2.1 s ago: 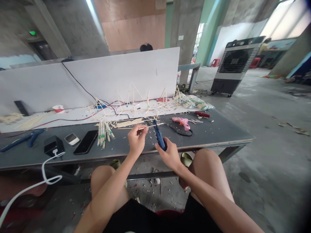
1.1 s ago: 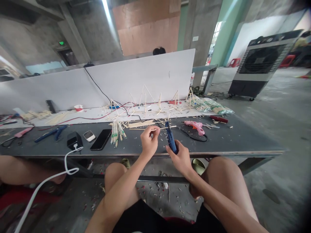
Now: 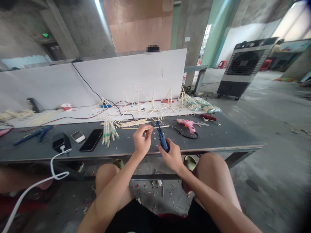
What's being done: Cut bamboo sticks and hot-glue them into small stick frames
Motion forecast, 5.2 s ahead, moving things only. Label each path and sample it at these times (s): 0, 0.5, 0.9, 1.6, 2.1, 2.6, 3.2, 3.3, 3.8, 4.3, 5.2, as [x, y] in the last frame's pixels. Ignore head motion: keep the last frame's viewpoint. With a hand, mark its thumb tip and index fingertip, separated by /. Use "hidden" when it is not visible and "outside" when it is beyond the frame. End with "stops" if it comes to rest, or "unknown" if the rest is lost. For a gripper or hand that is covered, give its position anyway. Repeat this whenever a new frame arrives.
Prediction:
blue cutting pliers: [162, 137] [162, 136] [162, 136] [160, 138] [160, 138] [161, 138] [161, 139] [161, 139] [162, 138] [161, 138] [172, 131]
short bamboo stick: [156, 127] [157, 127] [156, 127] [155, 129] [156, 130] [156, 129] [156, 130] [156, 130] [156, 130] [156, 130] [149, 128]
left hand: [153, 128]/[154, 129] [154, 129]/[153, 127] [154, 129]/[154, 129] [154, 130]/[154, 133] [154, 131]/[155, 135] [154, 130]/[154, 133] [155, 130]/[151, 139] [155, 129]/[151, 138] [155, 131]/[150, 139] [154, 131]/[153, 135] [152, 127]/[152, 131]
right hand: [159, 145]/[160, 144] [160, 145]/[161, 144] [160, 145]/[161, 144] [159, 147]/[160, 147] [159, 148]/[160, 146] [160, 147]/[161, 148] [161, 148]/[161, 147] [161, 148]/[161, 147] [161, 148]/[162, 147] [161, 147]/[162, 147] [169, 140]/[170, 140]

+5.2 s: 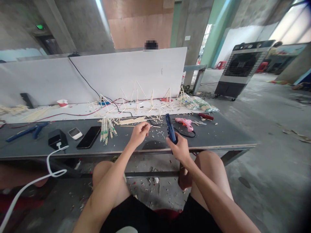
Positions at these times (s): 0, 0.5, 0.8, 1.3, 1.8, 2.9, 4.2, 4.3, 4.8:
blue cutting pliers: [171, 129] [195, 112] [171, 126] [173, 121] [179, 119] [177, 117] [178, 118] stops
short bamboo stick: [148, 126] [142, 126] [163, 135] [164, 133] [171, 131] [164, 137] [166, 129] stops
thin bamboo stick: hidden hidden hidden hidden [142, 124] [169, 120] [170, 114] stops
left hand: [151, 125]/[151, 129] [146, 123]/[144, 123] [166, 131]/[162, 128] [154, 127]/[154, 127] [136, 126]/[139, 127] [171, 130]/[170, 124] [168, 130]/[168, 128] stops
right hand: [167, 138]/[168, 139] [189, 122]/[192, 122] [166, 132]/[168, 131] [165, 128]/[167, 125] [171, 127]/[172, 123] [168, 124]/[170, 122] stops

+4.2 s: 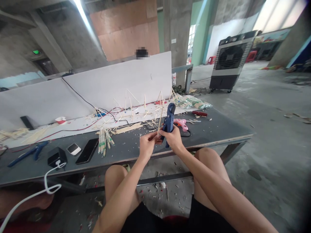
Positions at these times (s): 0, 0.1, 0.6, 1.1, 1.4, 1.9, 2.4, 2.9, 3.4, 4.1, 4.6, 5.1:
blue cutting pliers: [169, 121] [170, 121] [171, 121] [187, 113] [171, 119] [158, 126] [162, 124] [165, 122] [172, 120] stops
short bamboo stick: [158, 133] [159, 133] [159, 134] [171, 125] [165, 135] [153, 143] [155, 140] [157, 137] [162, 133] stops
thin bamboo stick: [161, 118] [161, 118] [159, 119] [161, 127] [151, 139] [145, 133] [152, 125] [159, 120] [141, 129] hidden hidden hidden
left hand: [161, 134]/[161, 132] [160, 134]/[162, 132] [161, 135]/[162, 133] [154, 132]/[154, 132] [139, 125]/[139, 130] [141, 125]/[143, 129] [153, 132]/[157, 132] [159, 135]/[159, 130] [134, 133]/[137, 132] [111, 130]/[113, 126] [125, 132]/[126, 133] [124, 132]/[126, 133]
right hand: [159, 130]/[162, 126] [160, 130]/[163, 125] [159, 130]/[163, 126] [172, 121]/[176, 118] [164, 130]/[166, 125] [151, 138]/[154, 132] [154, 134]/[156, 129] [157, 133]/[160, 129] [162, 128]/[166, 124] stops

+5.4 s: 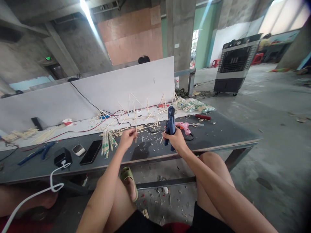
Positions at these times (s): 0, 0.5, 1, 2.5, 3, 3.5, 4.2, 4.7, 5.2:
blue cutting pliers: [171, 124] [164, 127] [169, 123] [159, 133] [159, 139] stops
short bamboo stick: [163, 138] [158, 145] [160, 142] [147, 136] [149, 140] [148, 139] [147, 139] stops
long bamboo stick: [137, 125] [156, 133] [162, 131] [145, 121] [152, 125] [152, 128] stops
left hand: [138, 132]/[139, 132] [159, 139]/[158, 145] [162, 145]/[162, 146] [149, 140]/[149, 140] [150, 145]/[150, 146] [148, 143]/[149, 143] [147, 143]/[147, 142] stops
right hand: [162, 133]/[165, 129] [157, 139]/[159, 133] [160, 134]/[163, 131] [161, 143]/[162, 140] [160, 149]/[162, 145] [163, 149]/[165, 147] stops

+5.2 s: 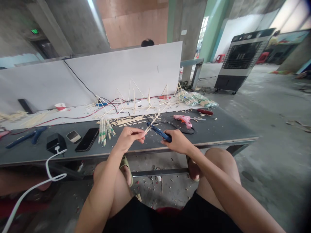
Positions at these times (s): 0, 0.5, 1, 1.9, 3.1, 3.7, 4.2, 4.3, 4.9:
left hand: [146, 134]/[147, 134] [146, 134]/[146, 134] [145, 134]/[146, 134] [148, 121]/[149, 126] [150, 120]/[149, 127] [150, 120]/[150, 125] [150, 119]/[147, 129] stops
right hand: [163, 141]/[165, 140] [162, 141]/[166, 141] [163, 139]/[164, 139] [161, 138]/[162, 139] stops

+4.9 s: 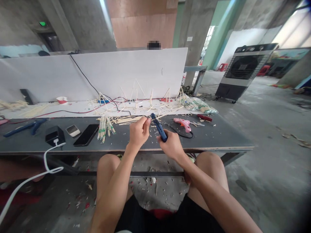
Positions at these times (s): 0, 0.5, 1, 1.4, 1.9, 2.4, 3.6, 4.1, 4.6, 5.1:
blue cutting pliers: [159, 128] [159, 128] [159, 129] [158, 129] [154, 136] [153, 140] [177, 122] [177, 123] [175, 117] [154, 123]
long bamboo stick: [154, 119] [154, 119] [153, 119] [153, 120] [155, 124] [142, 130] [140, 129] [140, 129] [140, 131] [137, 124]
left hand: [150, 120]/[148, 128] [151, 121]/[150, 127] [150, 121]/[147, 128] [150, 121]/[145, 130] [146, 125]/[143, 133] [140, 127]/[139, 134] [140, 131]/[139, 131] [139, 131]/[138, 131] [137, 133]/[137, 134] [136, 125]/[137, 127]
right hand: [159, 137]/[159, 138] [159, 137]/[160, 138] [158, 137]/[160, 140] [157, 138]/[159, 140] [152, 144]/[155, 146] [149, 147]/[154, 149] [170, 128]/[175, 129] [170, 128]/[174, 129] [172, 127]/[173, 126] [160, 130]/[161, 126]

